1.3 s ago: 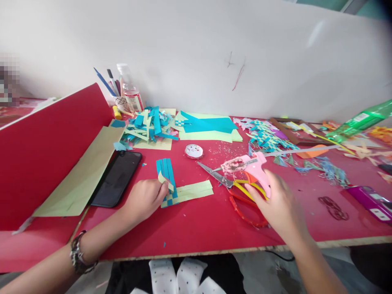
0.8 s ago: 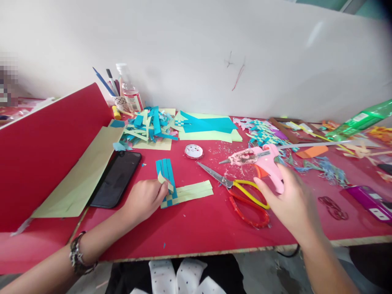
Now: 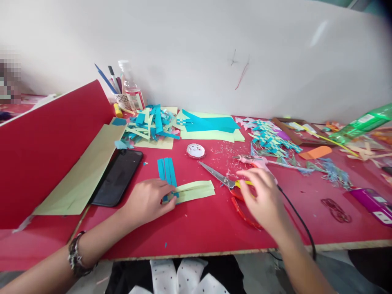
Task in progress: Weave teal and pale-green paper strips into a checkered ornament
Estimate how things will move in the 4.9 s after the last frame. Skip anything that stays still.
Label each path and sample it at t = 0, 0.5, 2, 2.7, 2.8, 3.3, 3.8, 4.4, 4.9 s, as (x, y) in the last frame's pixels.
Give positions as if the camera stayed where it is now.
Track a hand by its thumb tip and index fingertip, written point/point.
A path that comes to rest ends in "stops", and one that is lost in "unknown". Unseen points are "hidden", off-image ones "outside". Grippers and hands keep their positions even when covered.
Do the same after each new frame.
left hand: (173, 196)/(174, 193) (173, 196)/(177, 193) (172, 194)/(174, 194) (172, 193)/(173, 195) (172, 193)/(173, 195) (172, 194)/(173, 195) (161, 167)/(162, 159) (166, 163)/(164, 159) (165, 186)/(164, 187)
right hand: (241, 182)/(235, 173) (184, 210)/(185, 187) (200, 202)/(204, 184) (190, 204)/(192, 188) (187, 205)/(190, 187) (197, 201)/(200, 187) (238, 185)/(240, 176) (239, 188)/(238, 180) (262, 175)/(271, 167)

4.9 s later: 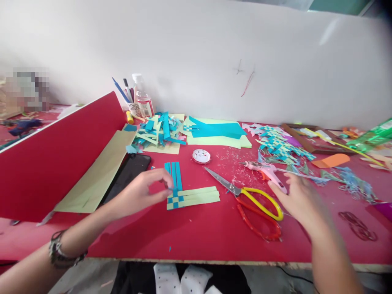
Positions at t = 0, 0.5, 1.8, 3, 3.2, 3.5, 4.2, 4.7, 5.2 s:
pink hot glue gun: (265, 171) hidden (192, 174) (188, 168) (187, 165) (187, 162) (184, 154) (220, 135) (257, 162)
woven teal and pale-green paper strips: (178, 196) (179, 206) (182, 210) (182, 208) (182, 208) (181, 208) (181, 207) (181, 204) (181, 208)
left hand: (171, 189)/(170, 191) (181, 232)/(182, 240) (193, 247)/(190, 255) (193, 237)/(192, 246) (192, 237)/(190, 245) (191, 238)/(191, 246) (190, 237)/(191, 245) (177, 205)/(178, 209) (163, 173)/(161, 175)

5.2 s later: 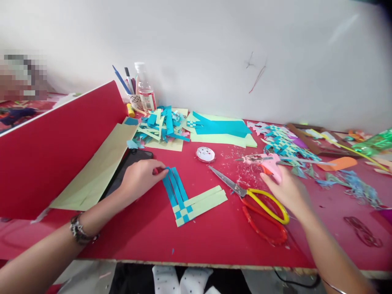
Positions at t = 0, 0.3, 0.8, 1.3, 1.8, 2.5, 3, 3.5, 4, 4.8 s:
woven teal and pale-green paper strips: (184, 207) (184, 208) (180, 207) (180, 207) (180, 207) (183, 206) (181, 203) (184, 198) (177, 189) (170, 179)
left hand: (166, 171)/(164, 172) (166, 168)/(164, 173) (169, 169)/(167, 170) (167, 166)/(166, 166) (170, 181)/(173, 178) (166, 173)/(171, 160) (177, 225)/(182, 201) (177, 207)/(175, 207) unknown
right hand: (262, 174)/(272, 166) (256, 176)/(260, 167) (185, 216)/(179, 202) (184, 215)/(179, 203) (183, 217)/(180, 203) (184, 226)/(182, 201) (188, 206)/(190, 211) (227, 184)/(223, 187) (244, 206)/(246, 191) (248, 205)/(252, 191)

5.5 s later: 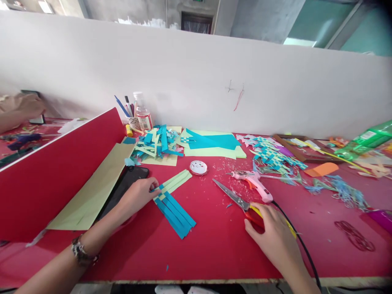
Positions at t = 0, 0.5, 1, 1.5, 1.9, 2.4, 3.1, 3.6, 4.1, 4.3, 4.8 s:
pink hot glue gun: (252, 180) (252, 180) (252, 180) (252, 180) (252, 180) (252, 180) (253, 178) (222, 165) (193, 177) stops
woven teal and pale-green paper strips: (165, 194) (172, 197) (169, 201) stops
left hand: (161, 190)/(158, 190) (171, 192)/(166, 193) (178, 184)/(180, 180) (183, 179)/(183, 178) (185, 177)/(190, 173) (185, 176)/(183, 177) (153, 215)/(162, 210) (151, 218)/(164, 210) (150, 220)/(162, 218) stops
right hand: (250, 218)/(251, 206) (249, 218)/(250, 205) (249, 217)/(250, 205) (249, 218)/(250, 205) (248, 218)/(250, 205) (248, 218)/(250, 205) (262, 189)/(261, 187) (223, 181)/(231, 169) (199, 187)/(203, 175) (199, 188)/(201, 175) (202, 184)/(203, 176)

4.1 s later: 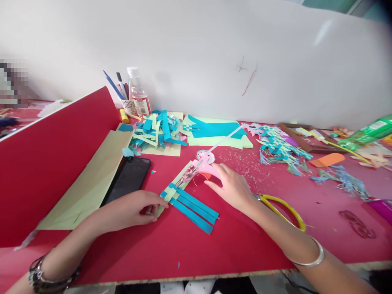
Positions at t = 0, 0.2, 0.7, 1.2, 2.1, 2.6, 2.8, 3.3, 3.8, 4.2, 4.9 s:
pink hot glue gun: (200, 168) (198, 169) (199, 168) (204, 162) (203, 161) (206, 159) (207, 160) (208, 159) (202, 161) (200, 164) (205, 160)
left hand: (156, 216)/(168, 212) (156, 216)/(168, 212) (157, 216)/(167, 213) (157, 217)/(167, 213) (158, 216)/(167, 214) (165, 202)/(171, 183) (166, 200)/(166, 195) (163, 191)/(160, 201) (161, 198)/(152, 211) (162, 198)/(155, 209) (162, 198)/(155, 209)
right hand: (207, 180)/(210, 166) (206, 180)/(208, 166) (210, 176)/(210, 167) (216, 171)/(215, 162) (214, 172)/(214, 163) (213, 173)/(217, 160) (214, 172)/(218, 159) (214, 172)/(220, 159) (210, 176)/(215, 162) (208, 176)/(210, 163) (216, 171)/(217, 160)

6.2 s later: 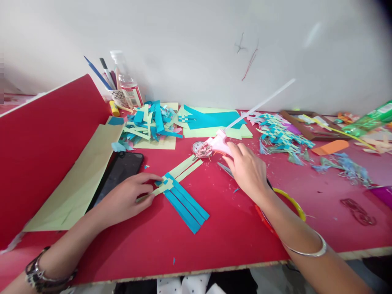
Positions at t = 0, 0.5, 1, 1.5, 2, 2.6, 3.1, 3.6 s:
pink hot glue gun: (216, 145) (220, 141) (240, 130) (268, 132) (259, 149) stops
left hand: (155, 194)/(148, 205) (155, 194)/(147, 205) (154, 197)/(146, 206) (161, 183)/(167, 172) (162, 189)/(168, 184) (162, 192)/(166, 189) stops
right hand: (226, 157)/(227, 145) (229, 154)/(231, 142) (239, 148)/(251, 134) (265, 146)/(277, 136) (260, 155)/(265, 155) (186, 191)/(170, 183) (197, 175)/(182, 169) (196, 174)/(180, 167)

